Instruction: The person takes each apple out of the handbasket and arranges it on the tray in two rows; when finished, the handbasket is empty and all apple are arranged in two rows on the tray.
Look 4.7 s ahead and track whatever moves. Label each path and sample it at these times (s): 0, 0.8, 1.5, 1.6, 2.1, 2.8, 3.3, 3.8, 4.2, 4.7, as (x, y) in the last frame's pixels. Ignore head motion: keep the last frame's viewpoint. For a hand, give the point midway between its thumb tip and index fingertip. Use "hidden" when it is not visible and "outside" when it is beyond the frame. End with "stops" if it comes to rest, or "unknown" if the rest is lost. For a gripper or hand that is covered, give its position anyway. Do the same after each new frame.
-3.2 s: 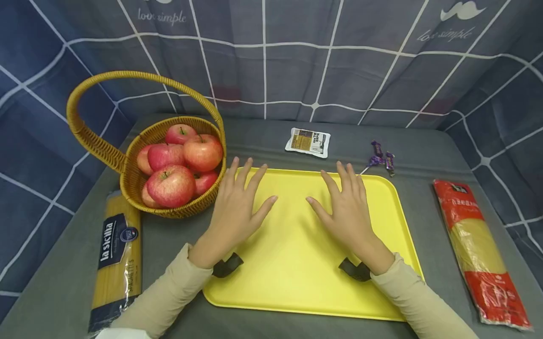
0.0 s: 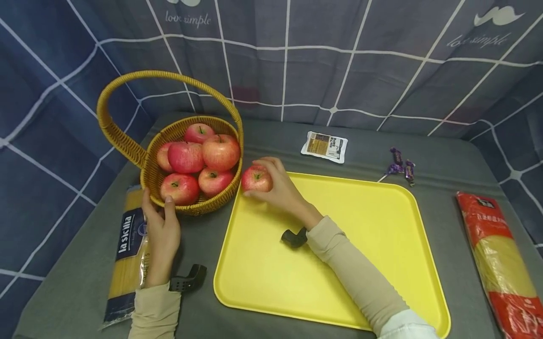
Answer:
orange-red apple: (221, 153) (218, 153) (214, 157) (216, 159) (292, 165) (305, 188) (304, 188) (299, 187) stops
right hand: (245, 178) (204, 150) (208, 165) (212, 166) (290, 173) (304, 195) (300, 190) (226, 175) (182, 157) (175, 143)

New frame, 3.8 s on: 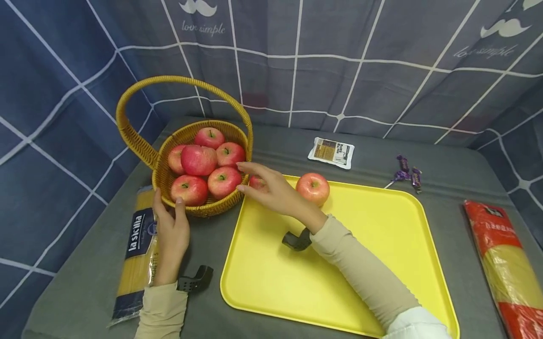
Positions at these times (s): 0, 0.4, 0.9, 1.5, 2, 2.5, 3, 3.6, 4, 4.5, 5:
pinkish-red apple: (199, 160) (197, 160) (194, 157) (203, 170) (274, 178) (370, 194) (359, 197) stops
right hand: (236, 177) (194, 158) (187, 146) (194, 164) (269, 180) (366, 195) (356, 199) (358, 192) (296, 188) (215, 178) (208, 180)

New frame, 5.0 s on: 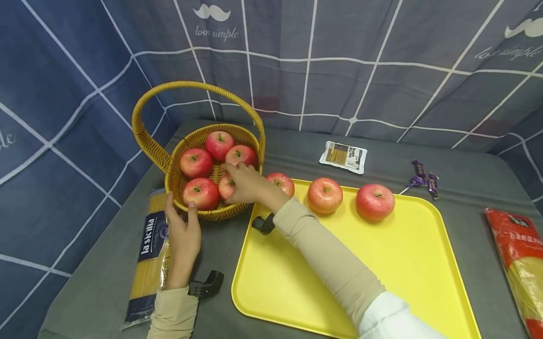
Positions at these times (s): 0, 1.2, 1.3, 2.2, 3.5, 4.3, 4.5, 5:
red apple: (230, 186) (422, 180) (432, 195) (432, 213) stops
red apple: (200, 195) (200, 195) (200, 195) (200, 195) (195, 193) (235, 221) (252, 249) (263, 274)
right hand: (219, 183) (413, 175) (423, 188) (406, 181) (183, 191) (224, 228) (241, 262) (255, 285)

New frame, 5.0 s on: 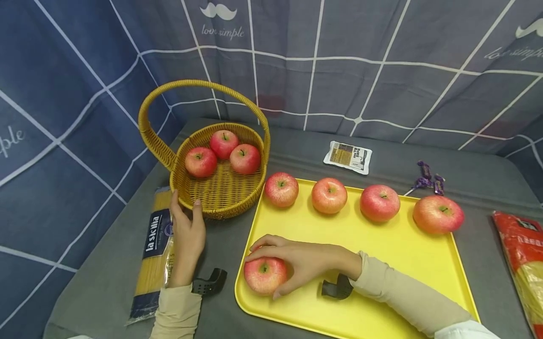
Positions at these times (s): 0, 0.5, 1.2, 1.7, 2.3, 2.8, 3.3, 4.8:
red apple: (244, 159) (244, 159) (241, 159) (238, 158) (232, 167) (280, 198) (324, 264) (320, 286)
right hand: (258, 283) (265, 251) (226, 144) (223, 151) (217, 159) (263, 206) (310, 278) (248, 159)

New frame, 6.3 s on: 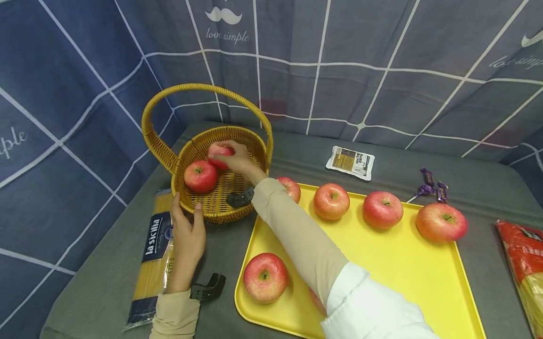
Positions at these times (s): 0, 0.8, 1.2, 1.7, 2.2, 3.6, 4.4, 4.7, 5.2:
red apple: (221, 155) (219, 156) (211, 153) (361, 226) (400, 297) (403, 303) stops
red apple: (201, 176) (201, 176) (201, 176) (201, 176) (201, 176) (201, 176) (199, 184) (202, 196) (247, 183)
right hand: (211, 148) (212, 152) (211, 157) (370, 241) (411, 320) (260, 173) (189, 174) (188, 189) (227, 177)

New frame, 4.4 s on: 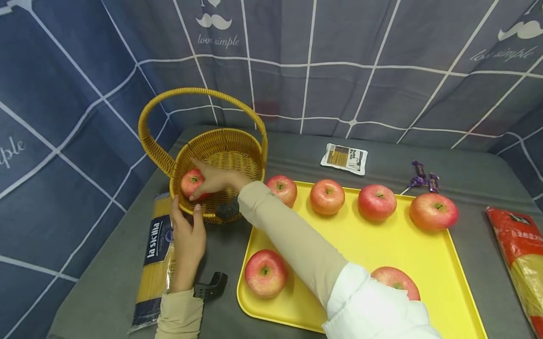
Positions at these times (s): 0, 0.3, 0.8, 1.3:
red apple: (194, 184) (198, 196) (237, 179) (388, 205)
right hand: (186, 177) (185, 191) (222, 178) (377, 211)

